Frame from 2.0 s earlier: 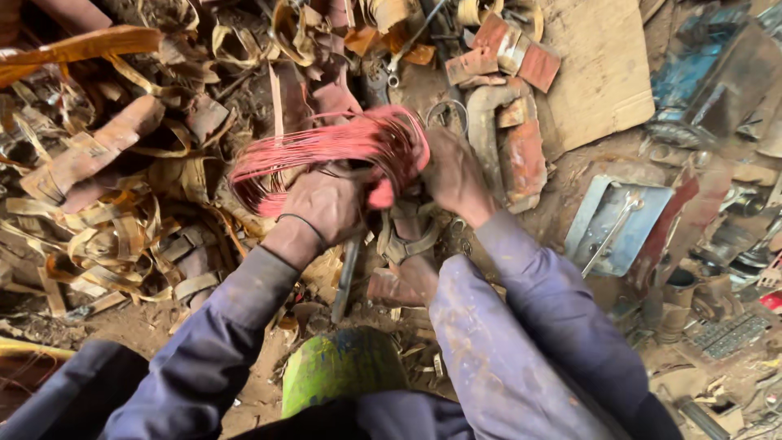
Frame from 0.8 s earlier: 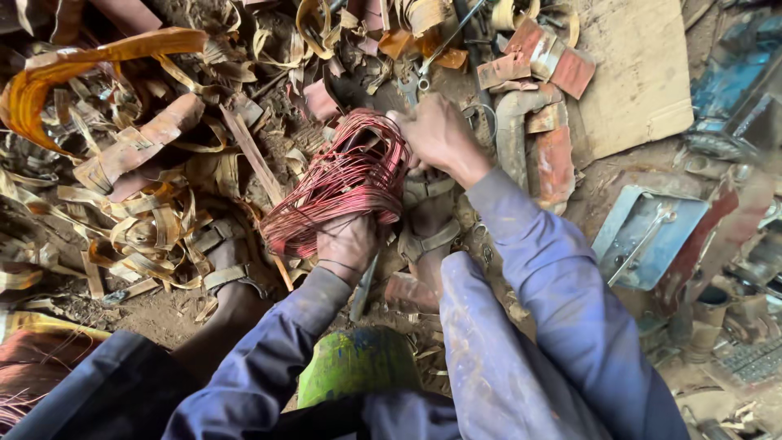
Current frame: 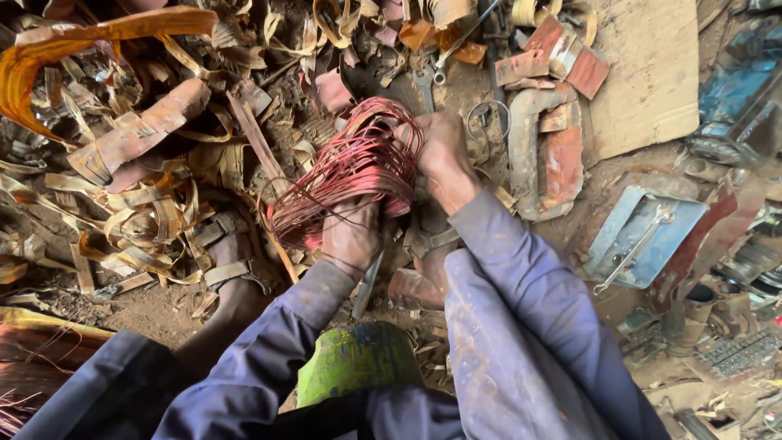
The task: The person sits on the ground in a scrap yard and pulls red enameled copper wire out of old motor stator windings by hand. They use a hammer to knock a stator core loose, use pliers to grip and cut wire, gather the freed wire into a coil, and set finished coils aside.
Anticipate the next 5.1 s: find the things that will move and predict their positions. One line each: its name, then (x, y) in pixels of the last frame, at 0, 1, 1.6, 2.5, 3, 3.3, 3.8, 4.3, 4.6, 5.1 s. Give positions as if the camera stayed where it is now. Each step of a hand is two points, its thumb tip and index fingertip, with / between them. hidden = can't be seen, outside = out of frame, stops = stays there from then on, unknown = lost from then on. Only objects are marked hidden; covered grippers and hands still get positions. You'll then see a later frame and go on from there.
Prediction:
loose red copper wire coil: (348, 175) (413, 173) (451, 194) (332, 152) (365, 166) (366, 174) (362, 183) (388, 189) (363, 184) (383, 163)
left hand: (390, 223)/(379, 202) (474, 284)/(461, 257) (312, 115)/(316, 111) (429, 231)/(378, 189) (426, 260)/(426, 218) (330, 215)/(329, 222) (323, 183)/(312, 160) (396, 214)/(348, 133) (331, 150)/(318, 110) (386, 159)/(359, 103)
right hand: (401, 130)/(397, 135) (445, 137)/(433, 122) (449, 136)/(428, 143) (391, 113)/(383, 112) (405, 135)/(393, 127) (401, 158)/(397, 144) (389, 167)/(382, 152) (409, 179)/(397, 157) (414, 157)/(429, 118) (365, 189)/(359, 162)

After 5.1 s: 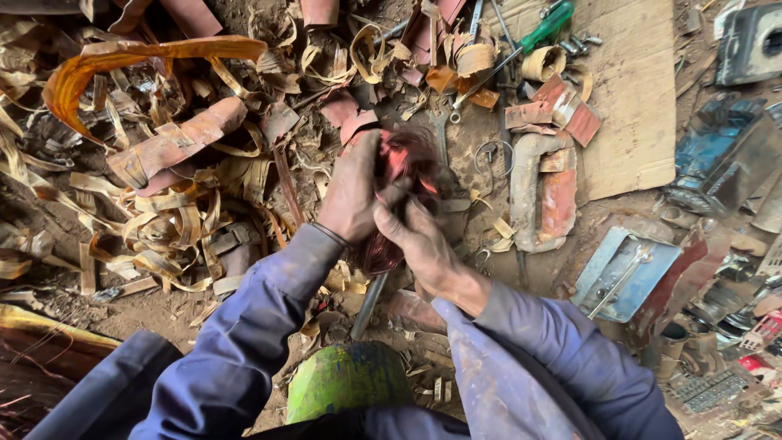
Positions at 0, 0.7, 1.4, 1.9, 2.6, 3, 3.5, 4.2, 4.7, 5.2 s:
loose red copper wire coil: (401, 189) (411, 199) (441, 190) (429, 189) (433, 180) (429, 190) (433, 198) (443, 209) (405, 175) (417, 166)
oval winding wrapped in insulation: (369, 192) (369, 192) (369, 192) (366, 191) (378, 183) (380, 183) (386, 182) (384, 188) (362, 182) (366, 176)
left hand: (402, 186)/(383, 134) (393, 168)/(399, 139) (417, 209)/(414, 177) (393, 174)/(394, 146) (379, 133)/(383, 126) (377, 128)/(380, 121) (374, 166)/(374, 143) (385, 167)/(385, 167) (330, 212)/(326, 207) (355, 220)/(346, 219)
right hand: (386, 213)/(377, 187) (438, 169)/(398, 161) (456, 173)/(420, 155) (434, 168)/(412, 138) (433, 132)/(417, 146) (436, 139)/(422, 152) (414, 180)/(418, 161) (421, 207)/(423, 192) (356, 203)/(359, 196) (362, 198)/(371, 215)

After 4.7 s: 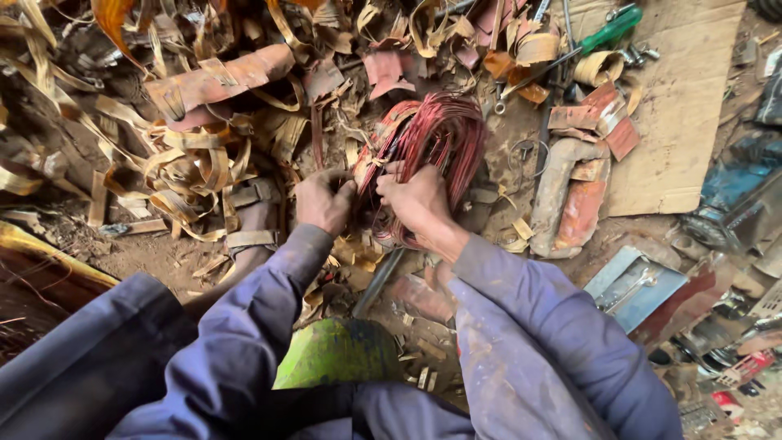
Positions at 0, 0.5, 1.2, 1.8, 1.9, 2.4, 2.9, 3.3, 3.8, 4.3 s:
loose red copper wire coil: (437, 159) (452, 151) (456, 154) (447, 153) (453, 152) (568, 166) (510, 151) (495, 146) (505, 119) (475, 136)
oval winding wrapped in insulation: (391, 159) (396, 154) (402, 158) (396, 156) (401, 158) (433, 176) (416, 170) (408, 169) (409, 165) (398, 166)
left hand: (354, 183)/(350, 178) (379, 196)/(369, 194) (384, 185)/(367, 166) (391, 185)/(363, 163) (385, 180)/(364, 164) (375, 166)/(371, 162) (379, 183)/(358, 177) (368, 171)/(344, 184) (359, 181)/(345, 174) (364, 241)/(372, 230)
right hand: (384, 179)/(387, 173) (391, 175)/(397, 193) (406, 182)/(404, 184) (390, 187)/(395, 189) (396, 180)/(397, 181) (524, 193)/(519, 209) (462, 169)/(460, 171) (444, 167)/(447, 167) (462, 149)/(459, 152) (440, 164)/(449, 157)

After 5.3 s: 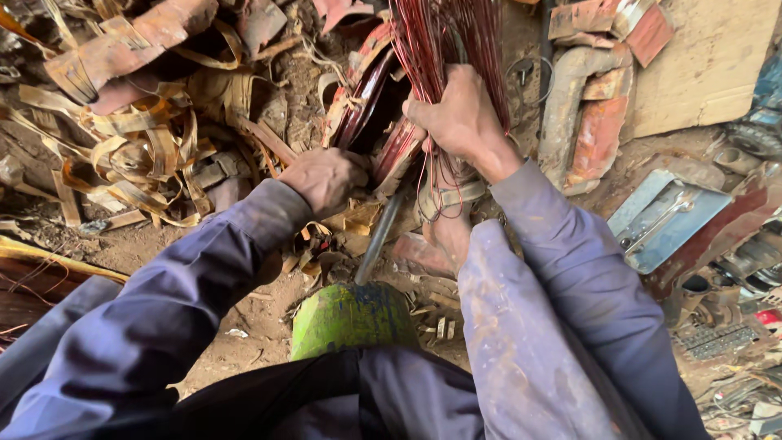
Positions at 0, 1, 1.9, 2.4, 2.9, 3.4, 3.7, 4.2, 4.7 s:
loose red copper wire coil: (446, 67) (448, 63) (438, 55) (429, 51) (438, 56) (431, 47) (431, 54) (557, 69) (544, 51)
oval winding wrapped in insulation: (376, 116) (374, 102) (377, 104) (380, 106) (373, 117) (378, 117) (394, 94) stops
left hand: (344, 179)/(358, 184) (393, 177)/(381, 173) (396, 160)/(385, 153) (395, 124)/(386, 131) (351, 228)/(349, 198) (363, 245)/(353, 225) (332, 278)/(329, 269) (319, 186)/(323, 106) (454, 165)/(454, 90)
right hand: (408, 103)/(414, 106) (404, 107)/(413, 107) (421, 102)/(435, 98) (415, 102)/(437, 98) (418, 101)/(441, 104) (416, 102)/(448, 83) (410, 99)/(438, 87) (496, 129)/(496, 121) (501, 121)/(497, 104)

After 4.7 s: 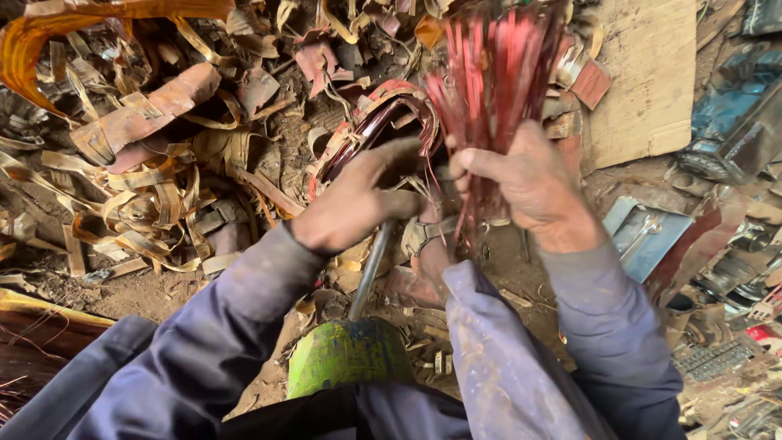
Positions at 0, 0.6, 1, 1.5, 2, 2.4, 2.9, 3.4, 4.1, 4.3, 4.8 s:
loose red copper wire coil: (495, 104) (282, 113) (302, 121) (321, 204) outside outside (332, 170) (317, 174) outside (119, 27) outside
oval winding wrapped in insulation: (373, 141) (373, 141) (373, 141) (367, 129) (363, 142) (373, 130) (373, 130) (379, 132) (420, 145) stops
left hand: (427, 201)/(423, 138) (264, 100)/(280, 81) (286, 116)/(289, 97) (306, 178)/(307, 201) (255, 263)/(259, 236) (297, 285)/(298, 252) (319, 162)/(332, 107) (292, 145)/(302, 136) outside outside (309, 264)/(321, 263)
right hand: (465, 161)/(462, 147) (419, 188)/(418, 178) (398, 139)/(408, 122) (395, 67)/(392, 65) (395, 70)/(397, 64) (317, 198)/(316, 183) (365, 150)/(366, 133) (367, 110)/(360, 75) (363, 138)/(379, 164) (349, 122)/(347, 138) (335, 198)/(318, 193)

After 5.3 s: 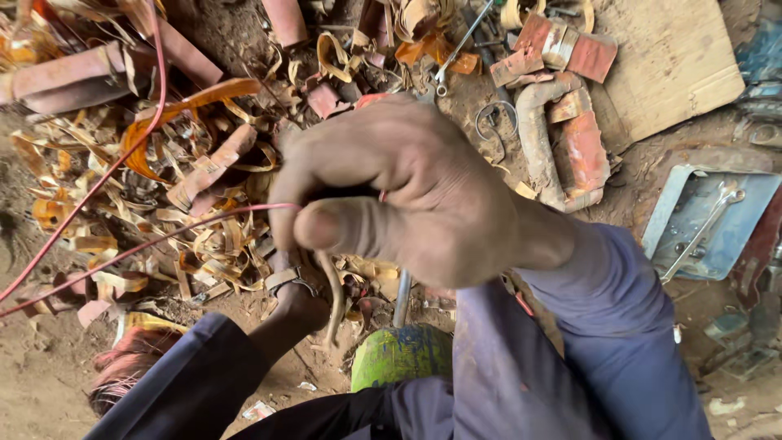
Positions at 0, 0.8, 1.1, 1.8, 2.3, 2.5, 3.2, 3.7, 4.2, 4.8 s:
loose red copper wire coil: (156, 178) (214, 156) (301, 150) (262, 158) (301, 154) (239, 152) (405, 180) (421, 168) (436, 183) (430, 173)
short beige binding strip: (332, 293) (465, 238) (427, 232) (380, 130) (337, 39) (407, 29) (468, 33) hidden hidden hidden
left hand: (338, 273)/(351, 269) (202, 120)/(227, 111) (281, 133)/(280, 126) (264, 131)/(282, 117) (293, 126)/(305, 97) (246, 85)/(262, 56) (406, 172)/(411, 136) (410, 156)/(411, 132) (438, 169)/(447, 142) (437, 154)/(441, 134)
right hand: (366, 239)/(339, 254) (441, 195)/(444, 215) (438, 207)/(430, 213) (444, 123)/(434, 139) (341, 48)/(328, 67) (400, 46)/(386, 57) (453, 34)/(431, 43) (490, 21)/(490, 16) (459, 29)/(443, 40) outside

